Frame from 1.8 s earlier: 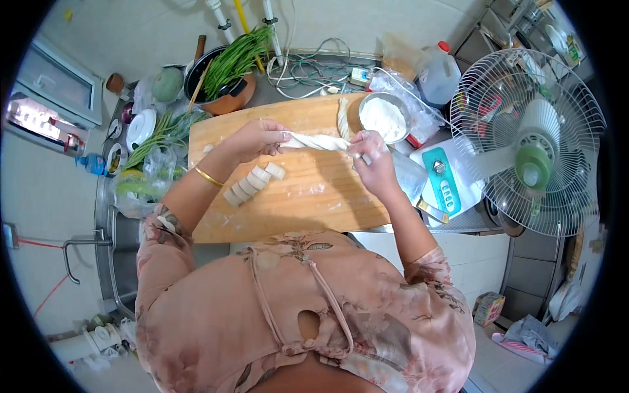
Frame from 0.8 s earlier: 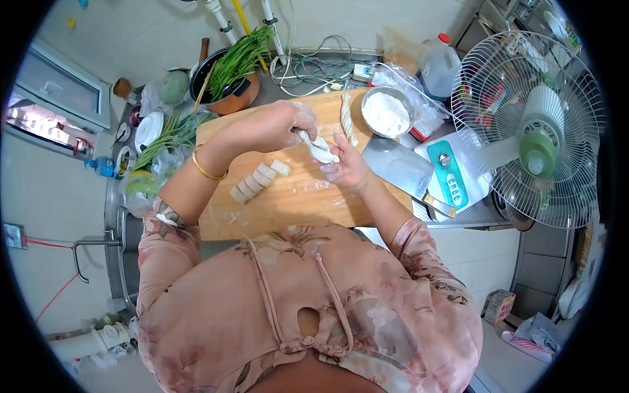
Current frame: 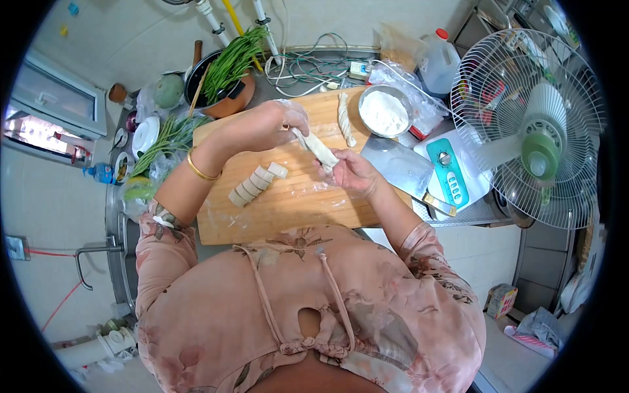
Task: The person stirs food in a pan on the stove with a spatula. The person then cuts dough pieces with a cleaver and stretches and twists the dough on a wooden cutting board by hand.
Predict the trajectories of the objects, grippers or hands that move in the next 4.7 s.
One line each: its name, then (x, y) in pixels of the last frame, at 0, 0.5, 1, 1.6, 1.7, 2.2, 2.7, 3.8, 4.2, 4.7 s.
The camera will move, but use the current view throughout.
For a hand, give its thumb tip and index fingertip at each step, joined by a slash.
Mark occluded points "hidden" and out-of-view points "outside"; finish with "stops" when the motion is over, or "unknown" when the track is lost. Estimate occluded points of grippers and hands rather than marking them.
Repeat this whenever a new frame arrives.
twisted dough strip: (318, 149) (314, 146) (312, 147) (309, 132) (312, 135) (313, 141) (314, 136) (326, 151) (317, 149) (329, 143)
left hand: (291, 136)/(303, 133) (297, 135)/(305, 128) (295, 134)/(304, 126) (294, 120)/(301, 115) (294, 117)/(301, 114) (296, 126)/(298, 114) (294, 128)/(295, 125) (298, 149)/(304, 149) (303, 125)/(312, 125) (301, 146)/(308, 145)
right hand: (335, 152)/(317, 151) (333, 148)/(315, 149) (330, 158)/(318, 155) (336, 162)/(324, 152) (334, 167)/(324, 157) (327, 163)/(320, 156) (337, 159)/(330, 149) (350, 154)/(338, 148) (331, 189)/(319, 185) (348, 152)/(343, 143)

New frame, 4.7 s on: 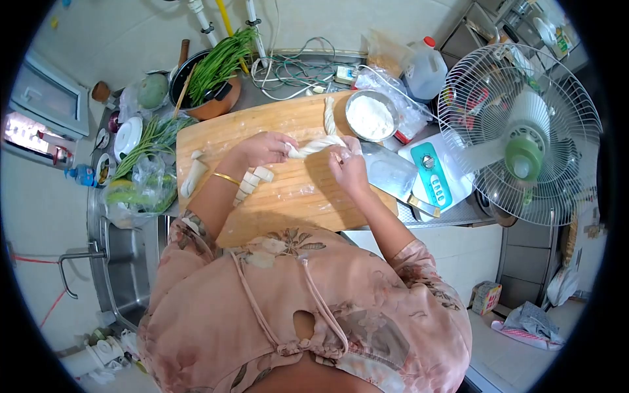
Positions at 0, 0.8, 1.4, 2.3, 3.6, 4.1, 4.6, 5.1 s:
twisted dough strip: (316, 146) (317, 129) (318, 121) (315, 127) stops
dough piece: (264, 174) (264, 174) (264, 174) (284, 175) (310, 193) stops
dough piece: (252, 179) hidden hidden (255, 181) (266, 176) (259, 183) (278, 172) (272, 168)
left hand: (289, 149)/(296, 149) (317, 102)/(314, 99) (296, 104)/(295, 102) (259, 185)/(251, 175) (268, 184)/(264, 164) (262, 189)/(257, 177) (261, 191)/(257, 184) (268, 192)/(261, 182)
right hand: (336, 156)/(331, 147) (318, 159)/(319, 154) (316, 159)/(316, 151) (285, 179)/(284, 171) (366, 125)/(365, 118) (269, 184)/(258, 171) (288, 178)/(286, 166) (274, 167)/(271, 157)

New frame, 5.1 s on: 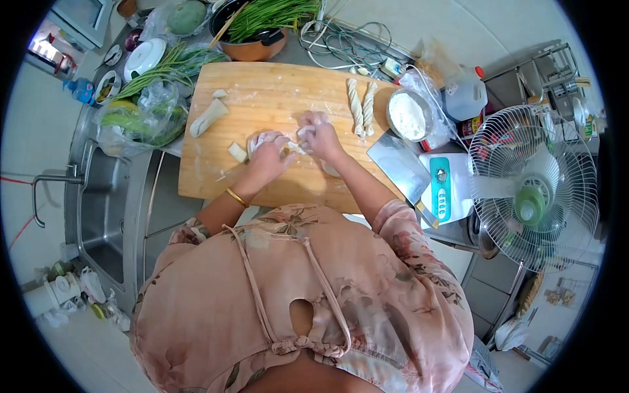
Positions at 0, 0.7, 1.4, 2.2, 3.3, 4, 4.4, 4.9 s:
dough piece: (330, 169) (330, 169) (296, 142) (306, 144) (318, 164) (322, 166) stops
dough piece: (306, 132) (311, 136) (288, 120) (282, 113) stops
rounded dough piece: hidden hidden (277, 153) (277, 153) (277, 153) (277, 153) (276, 154) (301, 151)
left hand: (294, 155)/(288, 142) (289, 151)/(286, 136) (284, 126)/(290, 113) (276, 117)/(280, 103) (310, 175)/(317, 155) (286, 160)/(280, 138) (271, 162)/(273, 140) (266, 160)/(267, 147)
right hand: (305, 131)/(305, 120) (325, 135)/(329, 121) (302, 155)/(297, 137) (314, 141)/(316, 132) (325, 171)/(323, 156) (307, 158)/(308, 150) (277, 160)/(279, 137) (299, 159)/(297, 153)

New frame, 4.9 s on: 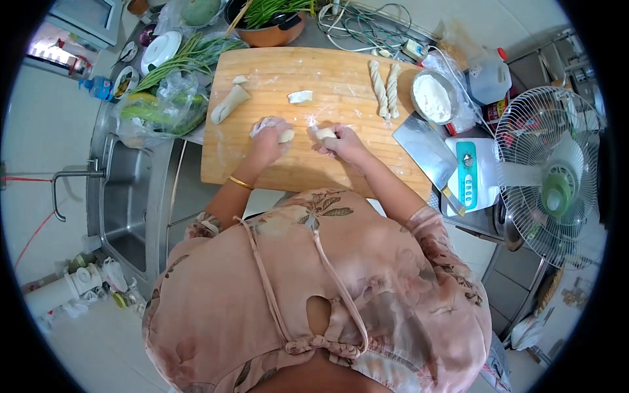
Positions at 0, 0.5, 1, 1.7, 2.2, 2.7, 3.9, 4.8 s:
dough piece: (349, 148) (349, 148) (349, 148) (349, 148) (349, 148) (349, 148) (342, 145) (333, 145)
rounded dough piece: (325, 134) (325, 138) (312, 137) (311, 139) (311, 144) (311, 154) (307, 159) (307, 159)
left hand: (289, 144)/(290, 130) (299, 134)/(299, 123) (298, 131)/(308, 127) (298, 129)/(310, 126) (302, 136)/(311, 135) (312, 156)/(313, 147) (165, 190)/(170, 194) (242, 136)/(242, 124)
right hand: (323, 142)/(321, 136) (322, 148)/(324, 122) (326, 140)/(331, 133) (324, 144)/(328, 138) (323, 147)/(326, 144) (373, 118)/(371, 134) (347, 153)/(353, 133) (338, 153)/(329, 139)

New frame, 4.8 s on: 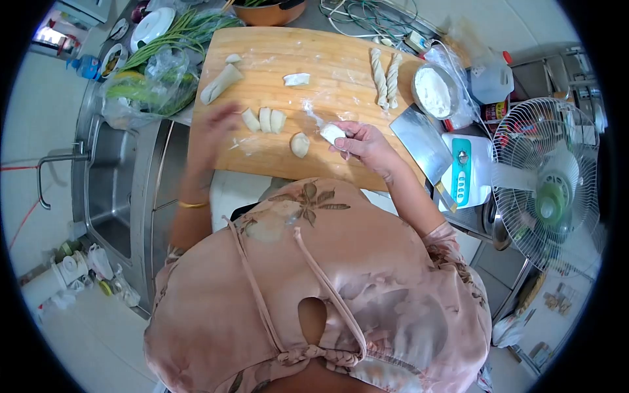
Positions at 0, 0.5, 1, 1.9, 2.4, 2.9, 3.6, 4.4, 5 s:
dough piece: (333, 134) (327, 136) (334, 127) (388, 132) (372, 132) (373, 139) (372, 135) (389, 155) (393, 128)
dough piece: (297, 80) (297, 80) (297, 79) (342, 106) (362, 113) (365, 125) (364, 128) hidden hidden
left hand: (234, 119)/(235, 106) (323, 138)/(323, 129) (292, 85)/(291, 69) (332, 101)/(343, 98) (347, 123)/(352, 110) (352, 140)/(357, 109) (335, 137)/(341, 121) (338, 138)/(364, 146) (349, 106)/(362, 107)
right hand: (336, 142)/(327, 127) (324, 147)/(324, 138) (339, 132)/(336, 128) (392, 137)/(387, 126) (362, 130)/(360, 122) (363, 144)/(367, 111) (369, 145)/(372, 135) (377, 133)/(355, 133) (405, 146)/(406, 135)

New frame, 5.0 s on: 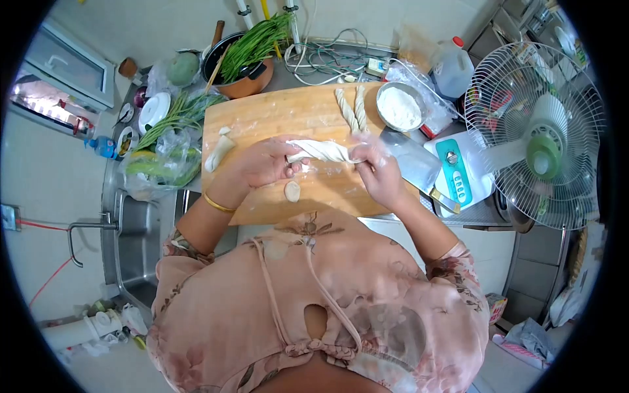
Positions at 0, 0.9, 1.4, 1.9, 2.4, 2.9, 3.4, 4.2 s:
dough piece: (322, 151) (324, 161) (335, 163) (330, 185) (317, 166) (311, 162) (320, 145) (333, 106)
left hand: (298, 147)/(313, 144) (308, 143)/(309, 148) (319, 177)/(328, 171) (311, 179)/(316, 170) (306, 157)/(308, 164) (288, 146)/(301, 148) (297, 126)/(300, 129) (325, 90)/(322, 86)
right hand: (358, 164)/(353, 154) (353, 185)/(349, 177) (365, 155)/(364, 146) (344, 178)/(330, 185) (346, 175)/(339, 166) (360, 187)/(347, 173) (354, 176)/(345, 166) (336, 153)/(333, 142)

